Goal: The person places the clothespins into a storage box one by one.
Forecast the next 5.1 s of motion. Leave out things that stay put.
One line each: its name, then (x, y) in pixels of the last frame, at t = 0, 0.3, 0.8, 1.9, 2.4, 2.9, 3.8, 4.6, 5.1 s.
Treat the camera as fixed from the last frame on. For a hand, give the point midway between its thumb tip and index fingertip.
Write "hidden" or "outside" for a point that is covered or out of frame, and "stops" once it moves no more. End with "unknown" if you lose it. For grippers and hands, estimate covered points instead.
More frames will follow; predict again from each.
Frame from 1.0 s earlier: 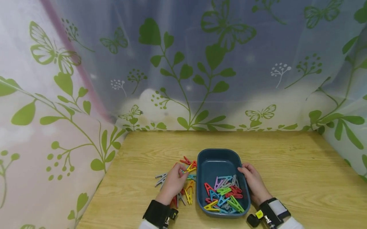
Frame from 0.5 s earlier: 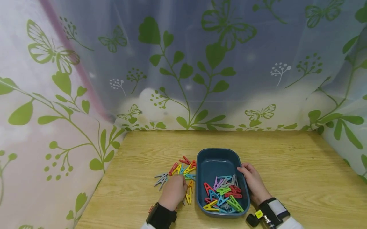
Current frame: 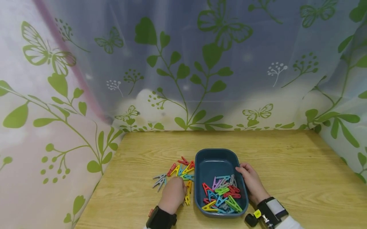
orange clothespin: (189, 186) (188, 178) (204, 182) (209, 196) (202, 194) stops
red clothespin: (171, 202) (171, 202) (171, 202) (171, 202) (171, 202) (171, 202) (172, 200) (175, 186) (209, 191)
left hand: (184, 185) (184, 179) (199, 181) (203, 192) (196, 178) (174, 183) (170, 200) (172, 187) (202, 190)

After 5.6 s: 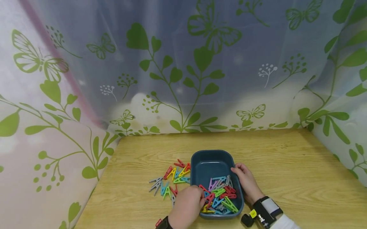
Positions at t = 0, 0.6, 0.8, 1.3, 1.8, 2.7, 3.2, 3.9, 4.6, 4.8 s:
gray clothespin: (173, 200) (173, 200) (173, 200) (173, 200) (175, 200) (185, 187) (206, 194) (211, 201) (212, 206) (212, 206)
left hand: (203, 196) (192, 182) (179, 182) (173, 200) (174, 204) (180, 188) (199, 195) (203, 200) (187, 184) (182, 184)

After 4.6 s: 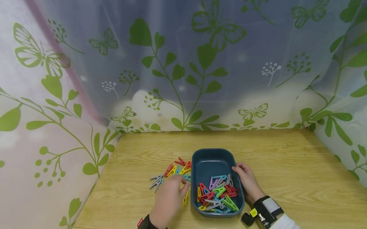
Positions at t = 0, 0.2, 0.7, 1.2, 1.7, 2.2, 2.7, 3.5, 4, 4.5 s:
yellow clothespin: (186, 198) (186, 198) (186, 198) (186, 198) (186, 195) (180, 180) (200, 185) (210, 195) stops
left hand: (188, 182) (183, 182) (182, 187) (183, 189) (183, 188) (177, 177) (194, 182) (204, 191) (192, 180) (172, 182)

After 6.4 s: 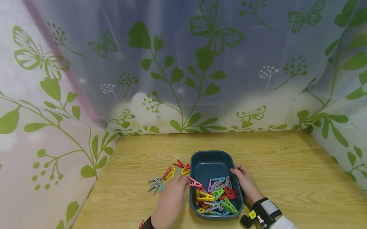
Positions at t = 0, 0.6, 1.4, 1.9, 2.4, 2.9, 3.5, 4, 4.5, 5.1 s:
red clothespin: (195, 184) (208, 196) (209, 199) stops
light blue clothespin: (162, 187) (162, 187) (162, 187) (162, 187) hidden hidden hidden hidden hidden (205, 182)
left hand: (189, 181) (201, 192) (205, 198) (190, 183) (170, 179) (169, 181) (168, 181) (171, 178) (185, 172) (203, 184)

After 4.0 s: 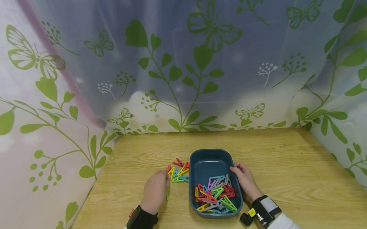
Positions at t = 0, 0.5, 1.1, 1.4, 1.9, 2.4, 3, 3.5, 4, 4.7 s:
light blue clothespin: hidden hidden (204, 181) (204, 184) (205, 190) (198, 189) stops
green clothespin: (167, 194) (167, 194) (167, 194) (167, 194) (167, 194) (167, 194) (167, 194) (167, 194) (166, 190) (187, 172)
left hand: (170, 178) (184, 171) (202, 183) (202, 187) (203, 190) (192, 180) (167, 184) (164, 194) (163, 190) (183, 174)

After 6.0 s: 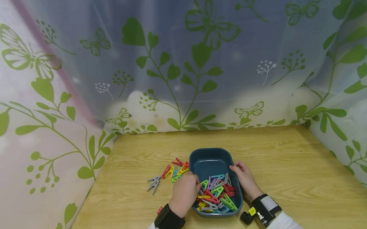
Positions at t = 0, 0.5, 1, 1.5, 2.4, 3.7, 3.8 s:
green clothespin: (204, 185) (204, 178) stops
gray clothespin: (154, 179) (154, 179) (154, 179) (154, 179) (154, 177) (202, 175) (203, 176)
left hand: (199, 182) (199, 179) (178, 171) (157, 177) (150, 179) (196, 177) (196, 178)

